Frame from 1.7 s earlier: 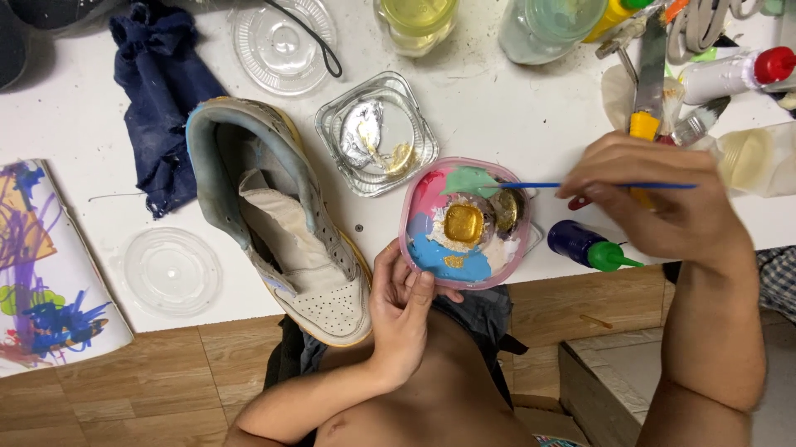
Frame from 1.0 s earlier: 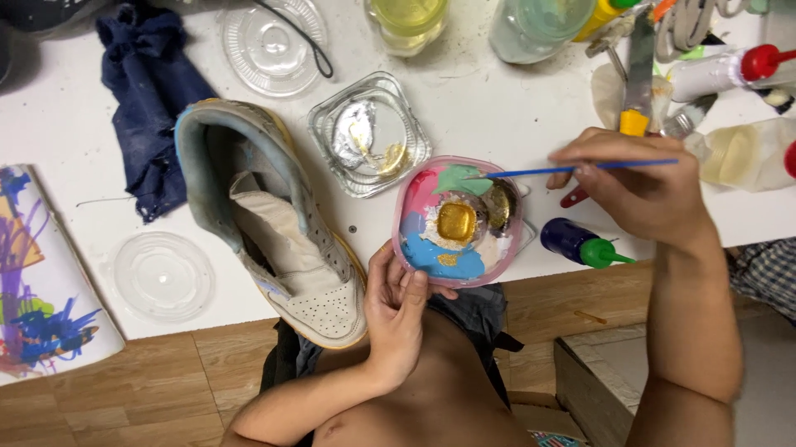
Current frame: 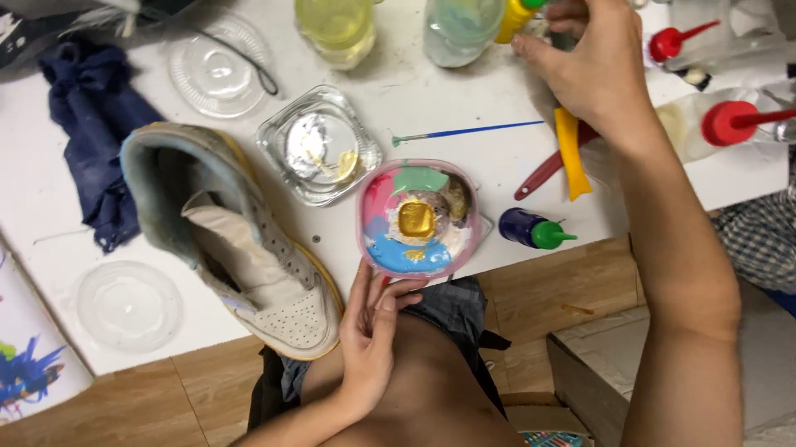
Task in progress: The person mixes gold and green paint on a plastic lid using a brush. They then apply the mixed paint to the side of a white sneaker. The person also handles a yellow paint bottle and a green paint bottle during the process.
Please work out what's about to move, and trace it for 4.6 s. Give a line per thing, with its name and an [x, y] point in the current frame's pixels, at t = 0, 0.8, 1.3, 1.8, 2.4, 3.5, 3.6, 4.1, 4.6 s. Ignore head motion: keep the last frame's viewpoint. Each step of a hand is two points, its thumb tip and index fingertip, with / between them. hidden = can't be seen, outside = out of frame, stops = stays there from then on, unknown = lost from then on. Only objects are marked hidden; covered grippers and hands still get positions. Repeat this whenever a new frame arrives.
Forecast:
pink plastic palette lid with paint: [417, 220] [418, 215] [421, 219] [410, 209] [411, 208] [415, 203] [416, 204] [422, 206] [349, 157]
yellow paint bottle: [514, 19] [592, 39] [619, 71] [504, 115] stops
green nozzle cap: [532, 4] [661, 14] [686, 52] [533, 96] stops
left hand: [388, 301]/[364, 256] [386, 300]/[372, 255] [385, 265]/[367, 243] [377, 261]/[360, 241] [374, 260]/[362, 236] [371, 256]/[364, 227] [373, 256]/[365, 228] [383, 254]/[379, 232] [334, 226]/[329, 211]
right hand: [517, 39]/outside [575, 49]/[619, 5] [594, 76]/[636, 37] [513, 146]/[526, 77] [464, 255]/[487, 231] [452, 263]/[460, 240] [451, 265]/[460, 241] [478, 249]/[472, 235] [473, 254]/[465, 237]

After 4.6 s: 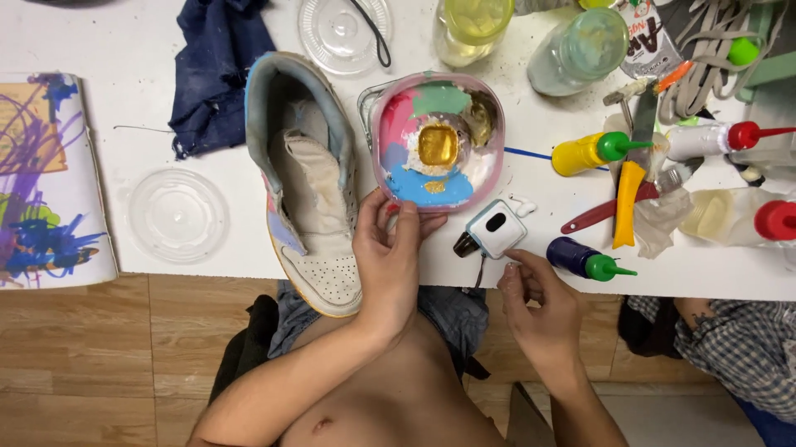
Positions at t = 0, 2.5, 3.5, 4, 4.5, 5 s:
pink plastic palette lid with paint: [438, 144] [420, 138] stops
yellow paint bottle: [578, 155] hidden [467, 156] [453, 84] [448, 81] [430, 73]
green nozzle cap: [614, 147] outside [252, 160] [204, 196] [208, 190] [204, 181]
left hand: [405, 201]/[399, 187] outside/[392, 443] [272, 192]/[270, 168] [181, 213]/[212, 199] [195, 197]/[222, 189] [188, 186]/[219, 180]
right hand: [512, 269]/[508, 252] outside/[331, 379] [433, 170]/[462, 143] [458, 106]/[475, 77] [453, 105]/[472, 76] [442, 103]/[459, 71]

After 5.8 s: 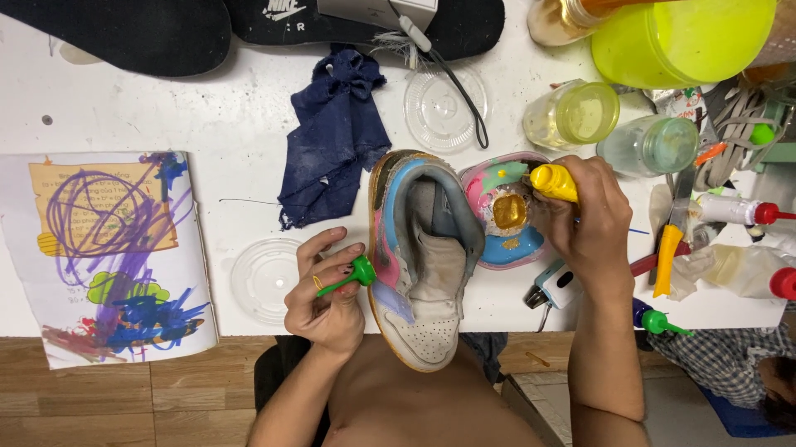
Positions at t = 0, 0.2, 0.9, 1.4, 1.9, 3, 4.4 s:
blue paintbrush: [637, 231] [637, 231] [637, 231] [637, 231] [637, 231] [637, 231] [642, 265]
yellow paint bottle: [556, 183] [560, 184] [574, 194] [570, 186] [572, 203] [518, 72] [518, 72]
green nozzle cap: [358, 272] [361, 270] [410, 238] [550, 158] [558, 173] hidden [551, 55]
left hand: [354, 284]/[353, 273] [357, 285]/[354, 272] [412, 261]/[407, 249] [592, 175]/[565, 164] [604, 182]/[595, 174] [383, 323]/[382, 284] [359, 307]/[361, 294]
right hand: [544, 189]/[563, 166] [547, 191]/[566, 168] [556, 197]/[577, 168] [551, 198]/[579, 161] [556, 207]/[578, 164] unknown

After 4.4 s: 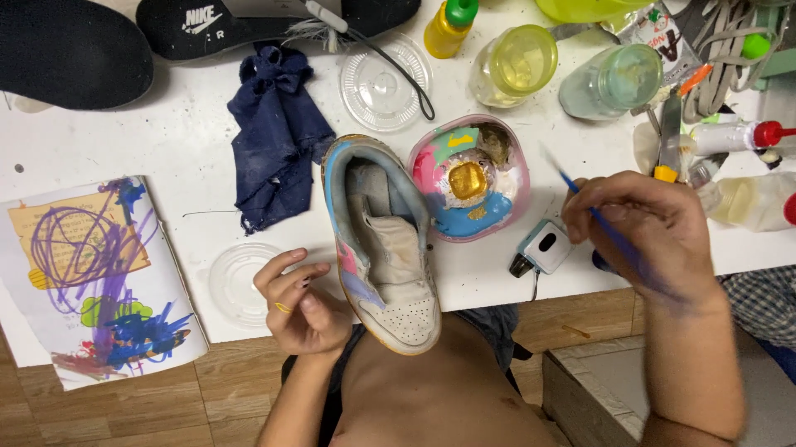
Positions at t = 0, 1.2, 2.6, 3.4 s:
blue paintbrush: [595, 214] [556, 150] [538, 148] [554, 154]
left hand: [304, 300]/[303, 286] [306, 289]/[305, 277] [477, 300]/[478, 281] [485, 247]/[481, 250]
right hand: [587, 212]/[575, 209] [598, 147]/[563, 150] [572, 142]/[566, 143] [577, 146]/[568, 149]

